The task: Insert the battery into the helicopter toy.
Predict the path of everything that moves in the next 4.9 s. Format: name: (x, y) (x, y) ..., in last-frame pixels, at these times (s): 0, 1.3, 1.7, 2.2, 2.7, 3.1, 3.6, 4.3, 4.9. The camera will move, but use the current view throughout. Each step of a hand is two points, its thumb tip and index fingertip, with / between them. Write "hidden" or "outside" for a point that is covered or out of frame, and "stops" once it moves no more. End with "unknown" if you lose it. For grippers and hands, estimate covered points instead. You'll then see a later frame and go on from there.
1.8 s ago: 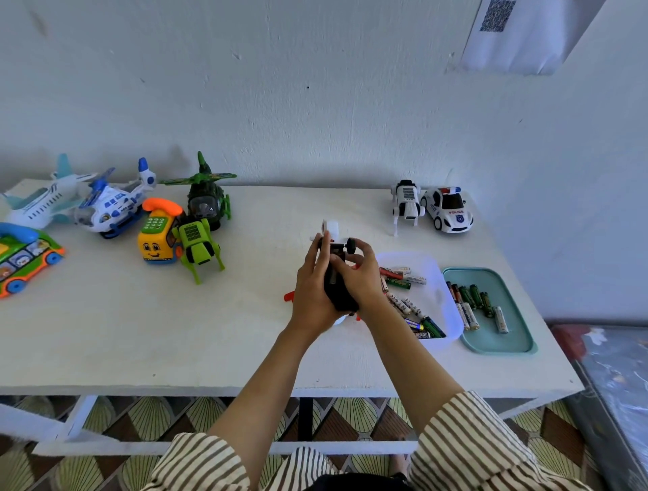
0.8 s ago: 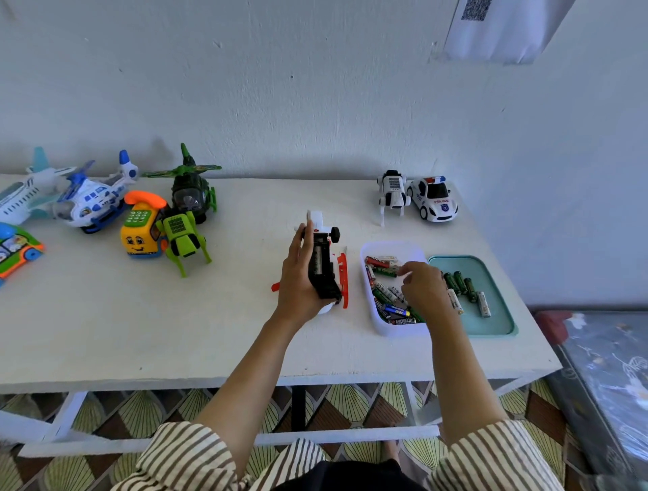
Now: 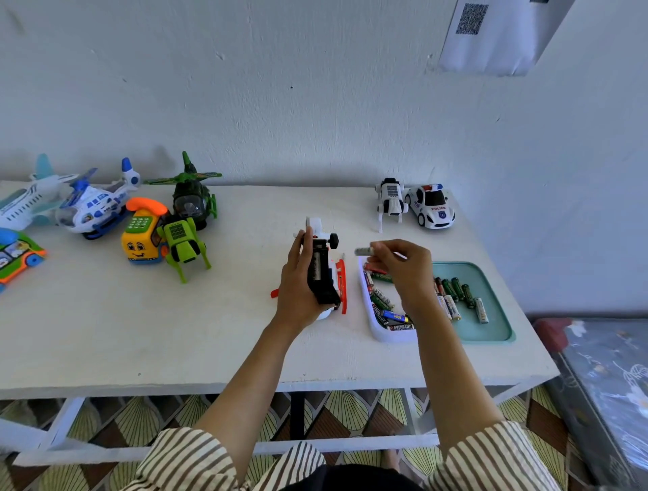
white AA battery: (366, 251) (323, 262) (323, 265) (323, 265) (322, 265) hidden hidden hidden hidden
white AA battery: hidden hidden hidden (383, 280) (349, 255) (322, 269) (322, 269) hidden hidden
left hand: (340, 286)/(305, 231) (346, 288)/(308, 228) (340, 288)/(306, 229) (339, 289)/(308, 231) (338, 286)/(305, 230) (339, 288)/(304, 232) (339, 289)/(308, 228) (340, 287)/(305, 229) (316, 254)/(306, 236)
right hand: (375, 246)/(372, 248) (317, 271)/(337, 239) (383, 270)/(378, 266) (385, 284)/(390, 278) (355, 249)/(364, 239) (318, 253)/(320, 254) (316, 250)/(322, 233) (323, 271)/(332, 226) (317, 256)/(331, 228)

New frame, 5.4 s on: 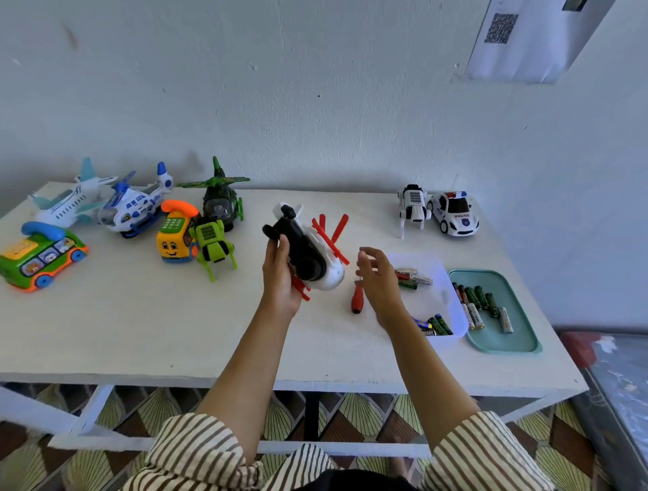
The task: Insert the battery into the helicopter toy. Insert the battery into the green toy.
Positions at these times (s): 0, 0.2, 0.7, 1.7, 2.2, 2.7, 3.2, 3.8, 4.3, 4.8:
white and red toy helicopter: (309, 252) (312, 254) (353, 237) (377, 205) stops
lime green robot dog toy: (212, 245) (212, 245) (212, 245) (212, 245) (213, 239) (229, 235) (287, 252) (312, 274) stops
lime green battery cover: (209, 234) (209, 234) (209, 234) (209, 234) (210, 232) (229, 231) (292, 252) (310, 267) stops
left hand: (287, 236)/(289, 227) (290, 236)/(291, 228) (317, 249)/(306, 237) (324, 276)/(309, 260) (237, 252)/(215, 229) (238, 245)/(219, 226) (271, 256)/(283, 226) (320, 302)/(301, 243) (326, 303)/(309, 248) (328, 305)/(311, 250)
right hand: (362, 251)/(359, 250) (352, 248)/(318, 257) (360, 238)/(378, 231) (375, 211)/(387, 189) (287, 267)/(279, 251) (284, 263)/(287, 240) (284, 261)/(297, 241) (292, 270)/(322, 265) (298, 273)/(316, 265) (298, 274)/(312, 261)

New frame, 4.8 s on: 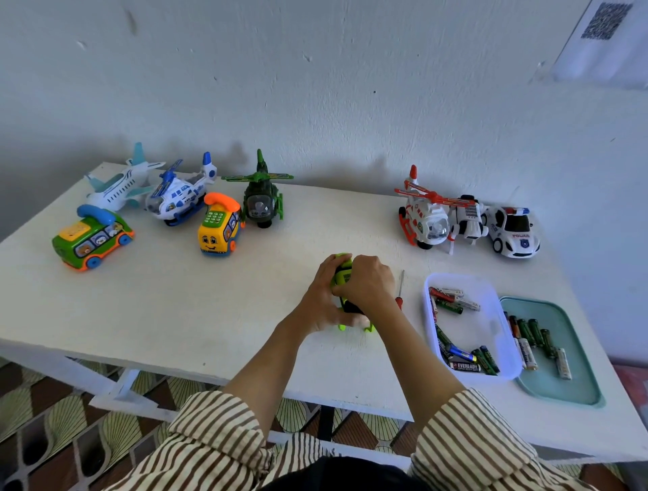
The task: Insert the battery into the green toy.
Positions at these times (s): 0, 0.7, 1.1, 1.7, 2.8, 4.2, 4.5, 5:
lime green robot dog toy: (346, 284) (339, 282) (342, 283) (349, 289) (370, 309) stops
lime green battery cover: (344, 276) (343, 275) (343, 274) (371, 270) hidden (386, 284) stops
black and orange battery: hidden hidden hidden (350, 282) hidden hidden hidden (557, 370)
black and orange battery: hidden hidden hidden (344, 286) (371, 309) (375, 308) (375, 307) hidden
left hand: (367, 324)/(351, 260) (361, 321)/(349, 257) (361, 320)/(348, 261) (363, 321)/(348, 263) (384, 335)/(363, 272) (388, 334)/(375, 270) (387, 334)/(376, 272) (380, 339)/(373, 273)
right hand: (336, 286)/(352, 273) (335, 278)/(351, 269) (333, 279)/(355, 269) (359, 271)/(378, 272) (361, 287)/(366, 282) (561, 375)/(544, 362) (522, 331)/(515, 320) (376, 304)/(366, 302)

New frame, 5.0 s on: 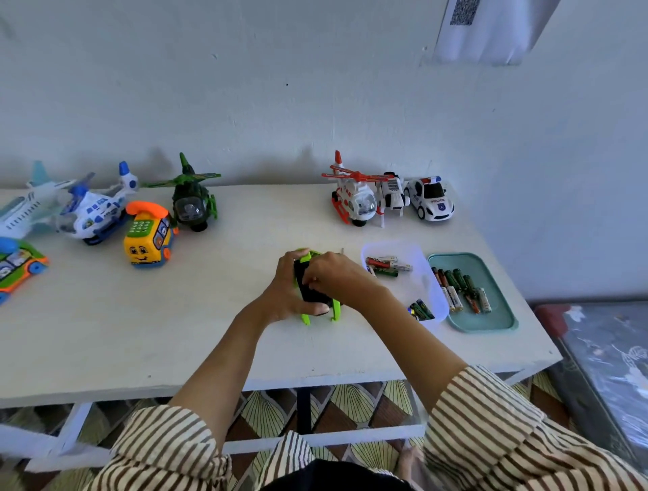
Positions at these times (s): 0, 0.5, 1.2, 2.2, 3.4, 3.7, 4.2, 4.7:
black and orange battery: hidden hidden (438, 253) (468, 302) stops
green battery: hidden hidden hidden hidden (309, 257) (307, 265) (309, 273) (312, 279)
right hand: (317, 279)/(308, 281) (316, 284)/(308, 284) (442, 257)/(440, 256) (427, 295)/(423, 285) (320, 257)/(322, 251) (314, 265)/(316, 259) (312, 271)/(311, 269) (393, 320)/(392, 287)

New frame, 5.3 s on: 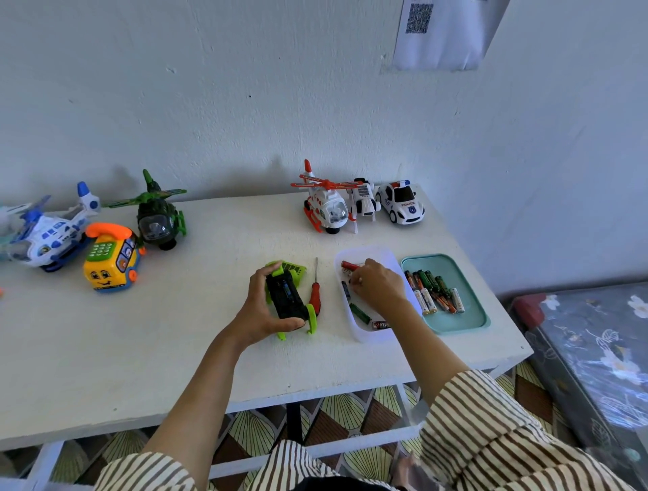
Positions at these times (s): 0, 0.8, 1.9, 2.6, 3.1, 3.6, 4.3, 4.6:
lime green robot dog toy: (288, 298) (286, 298) (287, 298) (245, 302) (248, 304) (244, 306) (246, 304) (248, 301)
lime green battery cover: (297, 271) (297, 271) (297, 271) (282, 272) (255, 258) (237, 292) (242, 293) (244, 292)
green battery: (283, 293) (282, 293) (281, 292) (237, 298) hidden hidden hidden hidden
black battery: hidden (365, 267) (289, 291) (244, 296) (249, 300) hidden hidden hidden
left hand: (304, 322)/(284, 266) (303, 324)/(284, 266) (300, 322)/(281, 267) (265, 321)/(236, 268) (227, 277)/(211, 264) (224, 288)/(210, 289) (237, 294)/(225, 285) (241, 298)/(225, 285)
right hand: (356, 278)/(351, 282) (356, 269)/(352, 265) (281, 304)/(297, 264) (290, 280)/(283, 261) (251, 271)/(260, 240) (224, 311)/(240, 277) (239, 294)/(256, 286) (243, 295)/(256, 281)

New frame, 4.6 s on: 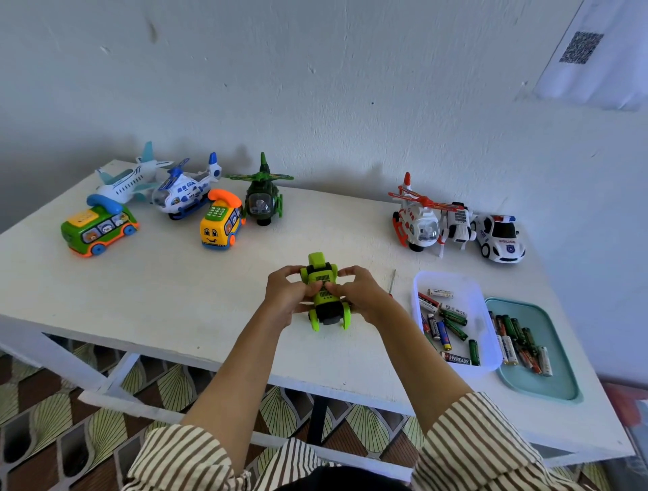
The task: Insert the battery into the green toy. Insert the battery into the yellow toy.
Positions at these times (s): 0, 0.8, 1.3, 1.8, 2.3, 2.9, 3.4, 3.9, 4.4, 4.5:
lime green robot dog toy: (324, 292) (337, 251) (371, 225) (372, 213) stops
lime green battery cover: (323, 281) (338, 247) (375, 214) (373, 205) stops
yellow toy telephone car: (222, 222) (222, 222) (222, 222) (222, 222) (222, 222) (222, 218) (231, 246) (345, 271) (345, 282) (346, 283)
left hand: (321, 286)/(309, 271) (322, 244)/(316, 249) (313, 260)/(309, 250) (308, 273)/(303, 260) (291, 271)/(297, 255) (232, 232)/(213, 220) (224, 212)/(215, 237) (352, 316)/(344, 230) (356, 324)/(339, 246) (357, 325)/(337, 247)
right hand: (323, 285)/(335, 275) (367, 243)/(378, 244) (379, 215)/(386, 207) (384, 202)/(378, 197) (331, 234)/(326, 234) (294, 270)/(286, 258) (245, 264)/(255, 216) (342, 271)/(349, 253) (341, 285)/(362, 251) (341, 287)/(350, 257)

